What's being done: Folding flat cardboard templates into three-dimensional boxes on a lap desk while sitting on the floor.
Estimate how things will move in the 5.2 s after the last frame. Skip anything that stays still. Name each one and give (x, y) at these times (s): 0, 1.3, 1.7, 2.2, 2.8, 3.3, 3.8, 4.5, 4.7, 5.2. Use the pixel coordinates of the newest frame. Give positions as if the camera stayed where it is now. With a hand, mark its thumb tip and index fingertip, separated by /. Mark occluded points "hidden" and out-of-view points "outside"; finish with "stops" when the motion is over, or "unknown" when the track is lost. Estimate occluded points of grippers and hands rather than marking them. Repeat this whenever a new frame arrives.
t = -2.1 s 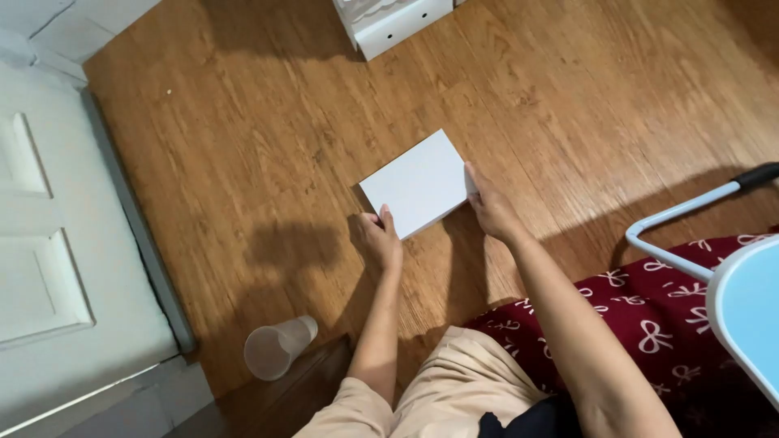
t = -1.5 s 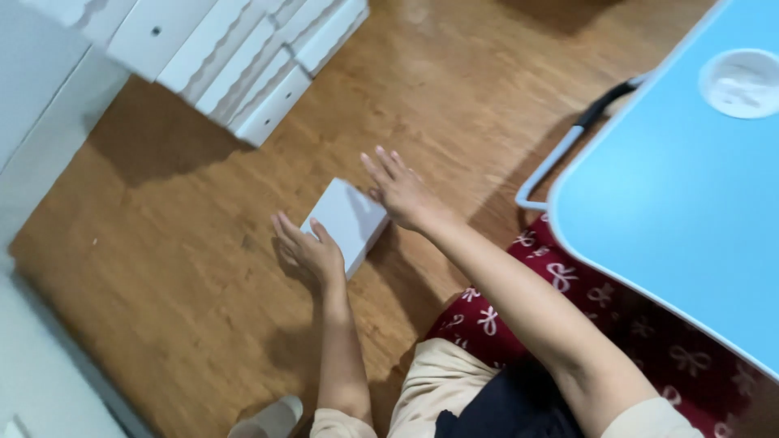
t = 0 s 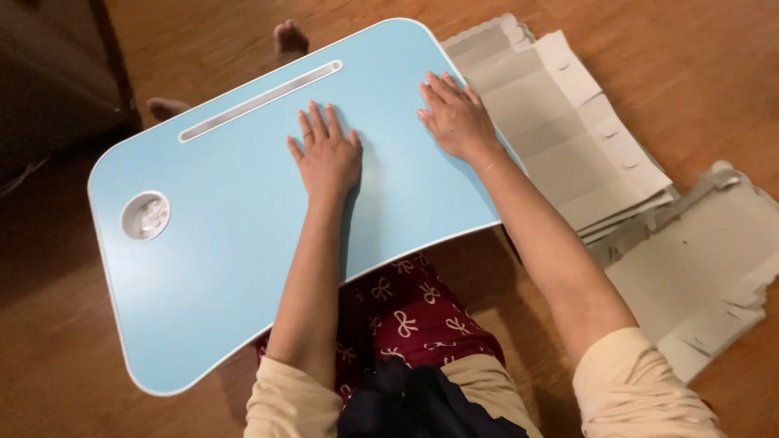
cardboard box template: (557, 144) (557, 144) (556, 135) (555, 134) (547, 116) (494, 50) (182, 186) (203, 213) (224, 212) (225, 211)
left hand: (352, 133)/(327, 107) (520, 141)/(512, 120) (520, 142)/(510, 121) (519, 139)/(509, 123) (517, 138)/(514, 126) (447, 152)/(449, 120) (108, 212)/(100, 185) (267, 326)/(248, 277) (263, 321)/(250, 284) (232, 303)/(227, 290)
right hand: (422, 113)/(423, 87) (513, 195)/(528, 180) (513, 190)/(521, 180) (544, 161)/(543, 158) (584, 113)/(569, 114) outside (196, 208)/(177, 186) (383, 251)/(350, 233) (418, 242)/(366, 231) (393, 213)/(393, 225)

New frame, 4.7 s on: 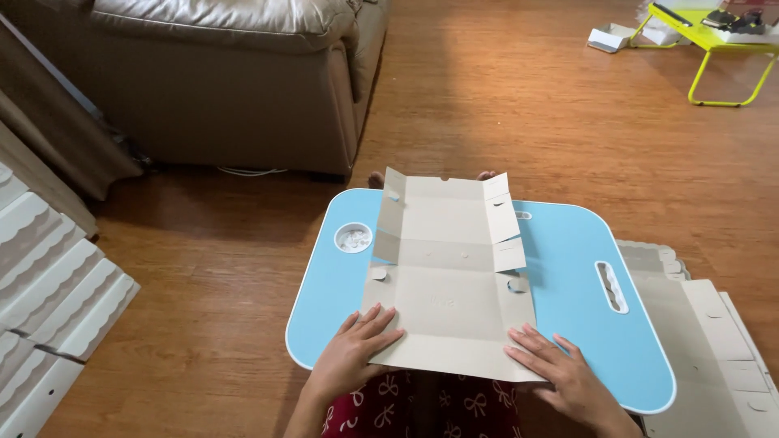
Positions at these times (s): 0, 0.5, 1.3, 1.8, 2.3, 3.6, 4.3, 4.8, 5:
cardboard box template: (447, 273) (456, 273) (458, 277) (456, 271) (456, 275) (448, 293) stops
left hand: (392, 368)/(403, 331) (385, 337)/(386, 325) (437, 392)/(435, 341) (439, 394)/(428, 334) (389, 369)/(411, 341) (373, 302)/(358, 275) (373, 313)/(377, 282) (449, 352)/(437, 308) (442, 355)/(439, 309)
right hand: (541, 390)/(506, 349) (540, 349)/(532, 360) (462, 392)/(478, 337) (458, 394)/(480, 335) (478, 392)/(482, 338) (518, 299)/(536, 278) (511, 301)/(529, 283) (436, 336)/(436, 303) (432, 352)/(436, 312)

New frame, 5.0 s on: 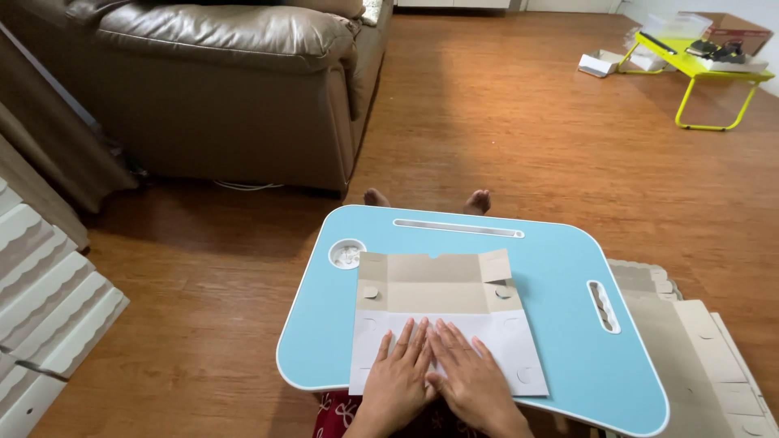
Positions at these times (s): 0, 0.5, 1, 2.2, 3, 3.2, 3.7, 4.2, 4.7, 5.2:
cardboard box template: (442, 320) (455, 324) (455, 325) (450, 331) (455, 338) (454, 347) (452, 352) (455, 342) stops
left hand: (436, 377)/(433, 330) (451, 373)/(446, 328) (433, 355)/(428, 333) (394, 280)/(400, 277) (395, 291)/(401, 286) (395, 299)/(402, 294) (397, 306)/(409, 276) (440, 327)/(436, 297) (435, 320)/(438, 290) (444, 313)/(437, 286)
right hand: (427, 374)/(431, 333) (456, 366)/(463, 330) (439, 320)/(446, 291) (485, 278)/(477, 265) (526, 308)/(504, 299) (511, 319)/(487, 300) (450, 336)/(455, 307) (451, 317)/(463, 294) (458, 309)/(472, 288) (468, 306)/(485, 286)

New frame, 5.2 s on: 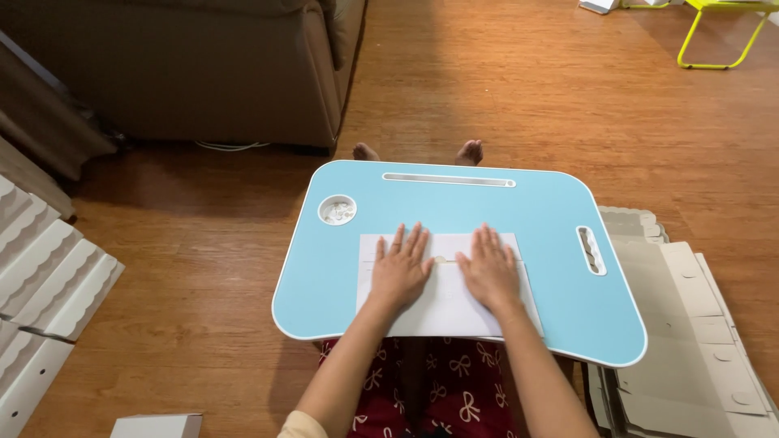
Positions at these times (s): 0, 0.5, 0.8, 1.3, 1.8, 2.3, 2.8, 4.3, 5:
cardboard box template: (444, 285) (444, 289) (445, 287) (453, 244) (449, 269) (444, 240) (443, 255) (440, 245) (440, 246)
left hand: (433, 259)/(427, 234) (357, 261)/(337, 243) (375, 303)/(353, 269) (363, 276)/(359, 246) (374, 343)/(368, 318) (369, 287)/(377, 284) (383, 333)/(386, 344) (444, 352)/(461, 321) (440, 351)/(480, 323)
right hand: (458, 251)/(475, 233) (539, 274)/(553, 259) (506, 311)/(534, 279) (533, 272)/(563, 248) (560, 336)/(551, 329) (535, 297)/(531, 285) (545, 345)/(521, 328) (447, 354)/(476, 300) (522, 286)/(552, 262)

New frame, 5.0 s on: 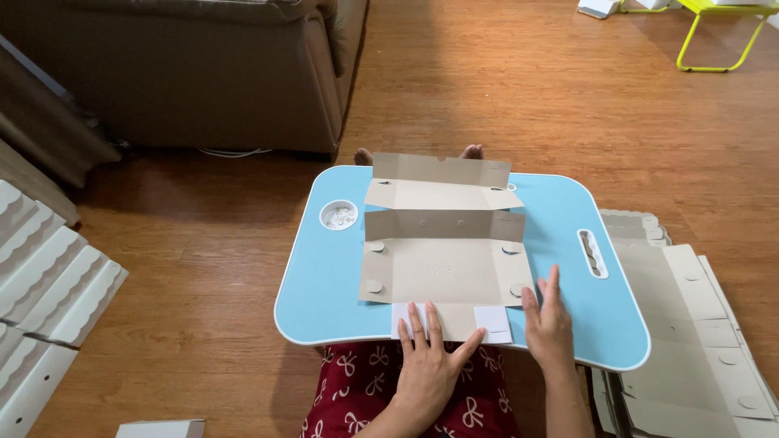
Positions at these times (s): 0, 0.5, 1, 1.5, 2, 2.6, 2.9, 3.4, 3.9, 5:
left hand: (445, 355)/(485, 327) (443, 356)/(484, 327) (440, 355)/(483, 326) (444, 354)/(484, 326) (449, 356)/(485, 328) (423, 313)/(407, 271) (381, 269)/(341, 266) (416, 269)/(402, 250) (448, 282)/(420, 256) (415, 255)/(421, 251)
right hand: (527, 290)/(556, 266) (522, 268)/(541, 248) (515, 224)/(521, 222) (512, 236)/(524, 234) (474, 264)/(491, 234) (445, 282)/(472, 250) stops

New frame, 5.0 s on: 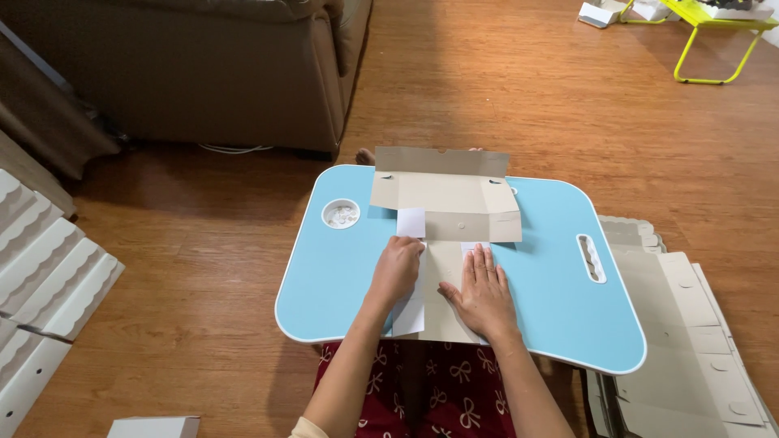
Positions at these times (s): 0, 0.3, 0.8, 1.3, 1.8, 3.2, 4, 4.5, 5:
left hand: (414, 255)/(420, 251) (441, 276)/(435, 250) (397, 262)/(405, 253) (446, 274)/(422, 248) (449, 287)/(423, 258) (447, 266)/(424, 242) (445, 268)/(425, 241) (444, 265)/(424, 239) (377, 242)/(376, 225)
right hand: (437, 281)/(468, 256) (438, 281)/(468, 257) (450, 273)/(469, 255) (441, 281)/(465, 255) (522, 234)/(536, 226) (443, 260)/(469, 239) (437, 269)/(467, 241) (442, 272)/(468, 246) (453, 300)/(474, 265)

